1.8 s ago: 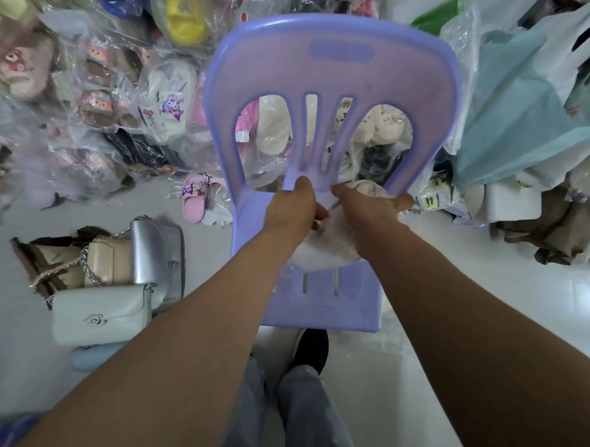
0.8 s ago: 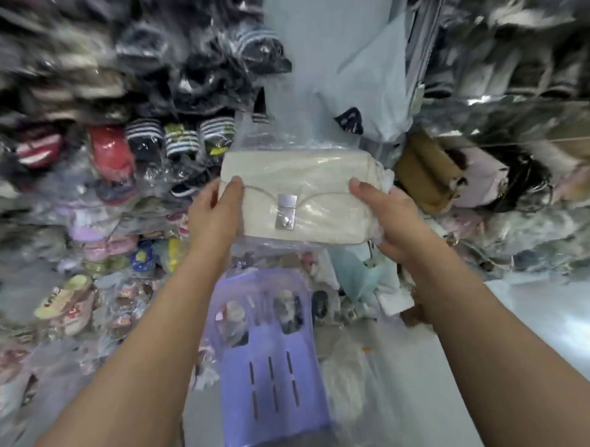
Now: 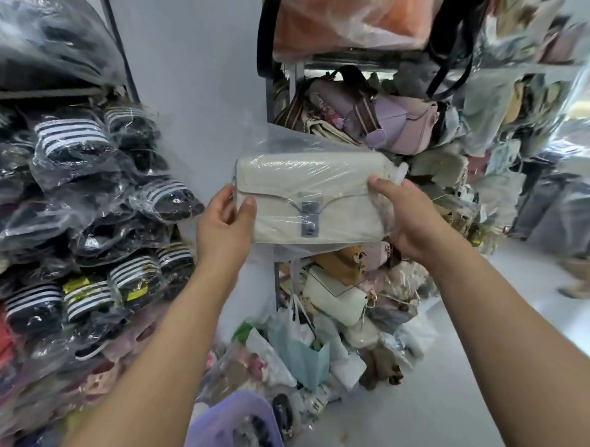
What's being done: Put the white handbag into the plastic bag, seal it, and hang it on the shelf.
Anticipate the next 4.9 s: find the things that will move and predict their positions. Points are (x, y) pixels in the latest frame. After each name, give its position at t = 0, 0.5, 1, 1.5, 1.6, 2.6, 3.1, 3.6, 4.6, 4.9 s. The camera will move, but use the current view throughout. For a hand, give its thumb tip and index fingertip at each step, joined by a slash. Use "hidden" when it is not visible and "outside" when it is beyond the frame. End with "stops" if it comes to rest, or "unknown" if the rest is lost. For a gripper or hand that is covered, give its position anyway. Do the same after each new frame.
cream handbag with square clasp, wrapped in plastic: (312, 197) (408, 216) (500, 211) (500, 191) (489, 186) (453, 174) (446, 172) (450, 168) hidden hidden
left hand: (252, 198)/(230, 184) (355, 214)/(341, 203) (466, 205)/(444, 197) (471, 181)/(464, 174) (463, 178)/(462, 173) (445, 162)/(446, 168) (444, 164)/(447, 168) (444, 172)/(437, 171) (402, 333)/(381, 327) outside
right hand: (365, 180)/(366, 177) (463, 198)/(467, 197) (544, 202)/(543, 201) (533, 187)/(540, 188) (520, 184)/(528, 186) (461, 172)/(467, 174) (452, 177)/(459, 176) (480, 186)/(488, 182) (412, 292)/(390, 268) (334, 421)/(293, 379)

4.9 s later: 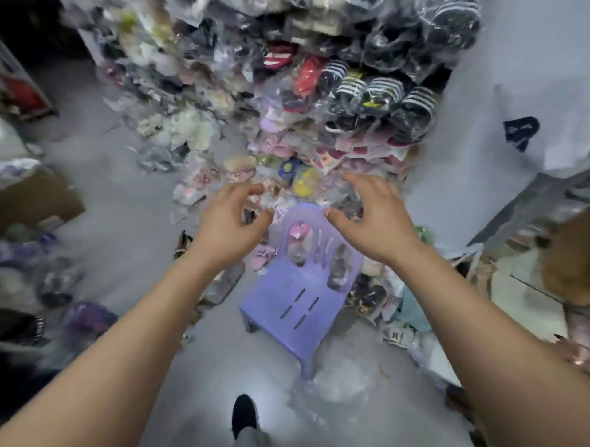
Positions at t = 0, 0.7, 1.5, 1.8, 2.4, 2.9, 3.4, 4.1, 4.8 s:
white handbag with silver logo clasp: (191, 279) (191, 279) (191, 279) (191, 279) (192, 278) (216, 255) (269, 277) (288, 307) (275, 296)
left hand: (269, 210)/(263, 193) (146, 178)/(144, 173) (148, 236)/(146, 236) (175, 266)/(170, 267) (180, 260)/(169, 263) (198, 233)/(189, 239) (255, 244)/(247, 248) (277, 277)/(267, 274) (336, 317)/(336, 311)
right hand: (329, 209)/(343, 173) (190, 172)/(201, 154) (173, 235)/(181, 226) (190, 270)/(203, 263) (196, 275)/(208, 280) (222, 245)/(234, 246) (280, 262)/(294, 273) (295, 289)/(310, 302) (344, 337)/(358, 348)

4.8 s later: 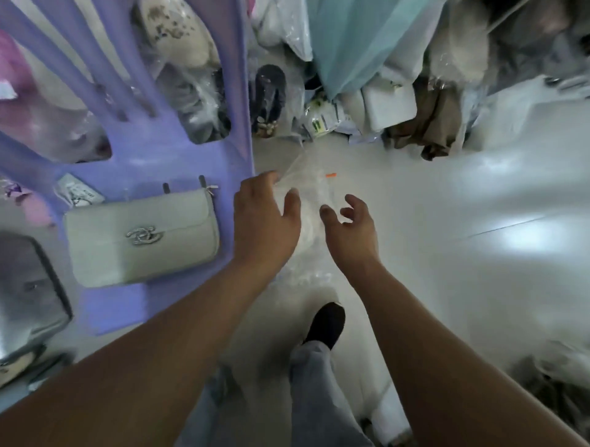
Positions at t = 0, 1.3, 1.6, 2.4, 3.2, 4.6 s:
white handbag with silver logo clasp: (143, 238) (143, 238) (143, 238) (143, 238) (143, 238) (184, 240)
clear plastic bag: (306, 217) (305, 220) (327, 229) (161, 241) (55, 260) (7, 251)
left hand: (294, 189)/(277, 176) (307, 239)/(282, 249) (323, 236)/(320, 223) (79, 241)/(80, 269) (30, 264)/(45, 259) (35, 299)/outside
right hand: (324, 202)/(346, 193) (318, 241)/(324, 236) (352, 234)/(349, 250) (199, 197)/(246, 167) (48, 223)/(31, 240) (71, 274)/(121, 209)

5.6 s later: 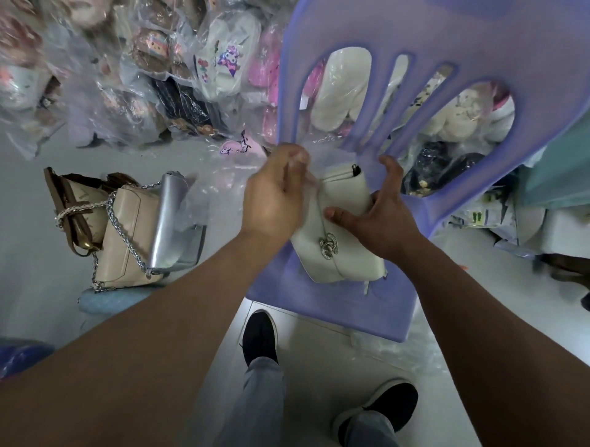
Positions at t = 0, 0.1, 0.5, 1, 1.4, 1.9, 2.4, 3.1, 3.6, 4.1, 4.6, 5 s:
white handbag with silver logo clasp: (337, 230) (347, 242) (361, 228) (350, 224) (342, 213) (345, 217) (342, 219) (346, 215) (347, 221) (350, 225) (347, 198) (364, 198)
clear plastic bag: (244, 180) (268, 165) (278, 132) (291, 134) (291, 130) (315, 161) (315, 186) (335, 194) (348, 217) (347, 230) (343, 217) (360, 217)
left hand: (298, 156)/(306, 162) (339, 180)/(342, 188) (370, 227)/(375, 188) (307, 181)/(334, 190) (299, 209)/(311, 202) (296, 210)/(307, 213) (289, 239)/(305, 251) (287, 189)/(314, 220) (290, 184)/(328, 206) (297, 191)/(334, 222) (296, 175)/(320, 190) (327, 172)/(340, 200)
right hand: (326, 208)/(379, 157) (331, 206)/(389, 150) (367, 207)/(402, 178) (365, 209)/(397, 187) (408, 182)/(391, 188) (382, 235)/(390, 225) (411, 201)/(371, 218) (394, 201)/(377, 209) (356, 249)/(354, 237) (354, 277)/(349, 251) (372, 203)/(360, 202) (414, 169)/(393, 186)

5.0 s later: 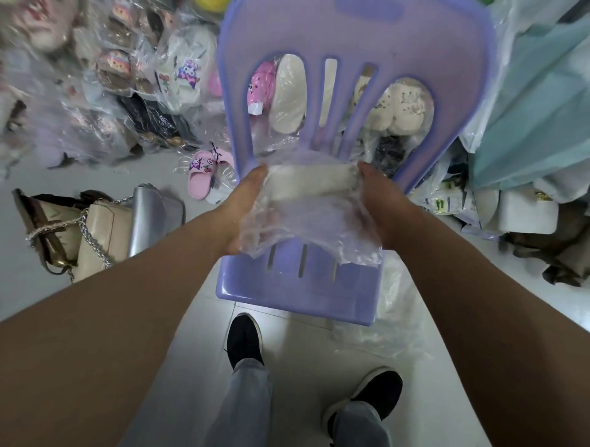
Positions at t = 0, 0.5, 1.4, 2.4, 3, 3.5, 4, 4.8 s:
white handbag with silver logo clasp: (310, 189) (309, 175) (313, 179) (327, 185) (322, 170) (329, 186) (281, 157) (321, 185)
clear plastic bag: (310, 207) (309, 165) (315, 145) (324, 157) (322, 156) (326, 165) (343, 160) (319, 179)
left hand: (275, 168)/(289, 193) (231, 167)/(254, 165) (241, 127)/(257, 149) (323, 129)/(292, 124) (282, 106)/(303, 112) (308, 110)/(298, 123) (345, 148)/(347, 134) (320, 148)/(312, 124)
right hand: (355, 160)/(337, 177) (374, 178)/(353, 152) (362, 134)/(343, 147) (351, 100)/(338, 116) (358, 119)/(369, 104) (329, 114)/(337, 123) (326, 104)/(309, 132) (323, 141)/(310, 139)

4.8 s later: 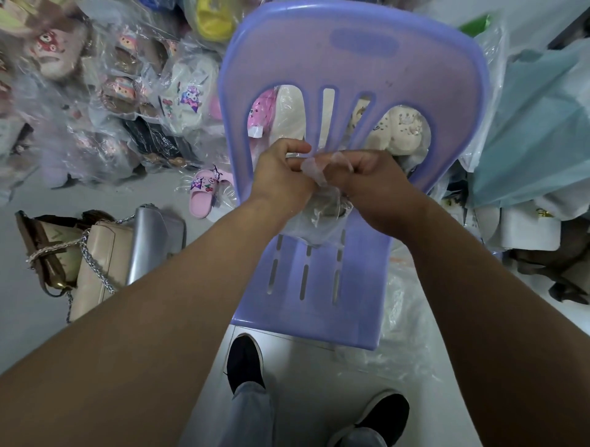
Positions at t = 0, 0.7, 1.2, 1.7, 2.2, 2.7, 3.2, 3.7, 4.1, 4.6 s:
white handbag with silver logo clasp: (321, 210) (317, 219) (323, 215) (326, 218) (321, 214) (325, 207) (329, 204) (323, 239) (334, 231) (462, 204)
clear plastic bag: (319, 205) (317, 209) (323, 209) (325, 210) (321, 210) (327, 202) (329, 197) (326, 236) (337, 234) (466, 207)
left hand: (319, 173)/(311, 150) (313, 179)/(318, 169) (325, 169)/(324, 154) (304, 166)/(309, 166) (331, 150)/(330, 157) (297, 138)/(303, 152) (293, 159)/(296, 171) (279, 212)/(260, 221) (266, 203)/(256, 228) (400, 150)/(363, 170)
right hand: (322, 168)/(310, 166) (330, 178)/(336, 165) (340, 166)/(343, 165) (333, 183)/(334, 183) (341, 176)/(342, 180) (363, 197)/(367, 205) (360, 182)/(357, 199) (344, 219)/(364, 221) (374, 244)/(384, 220) (571, 246)/(522, 216)

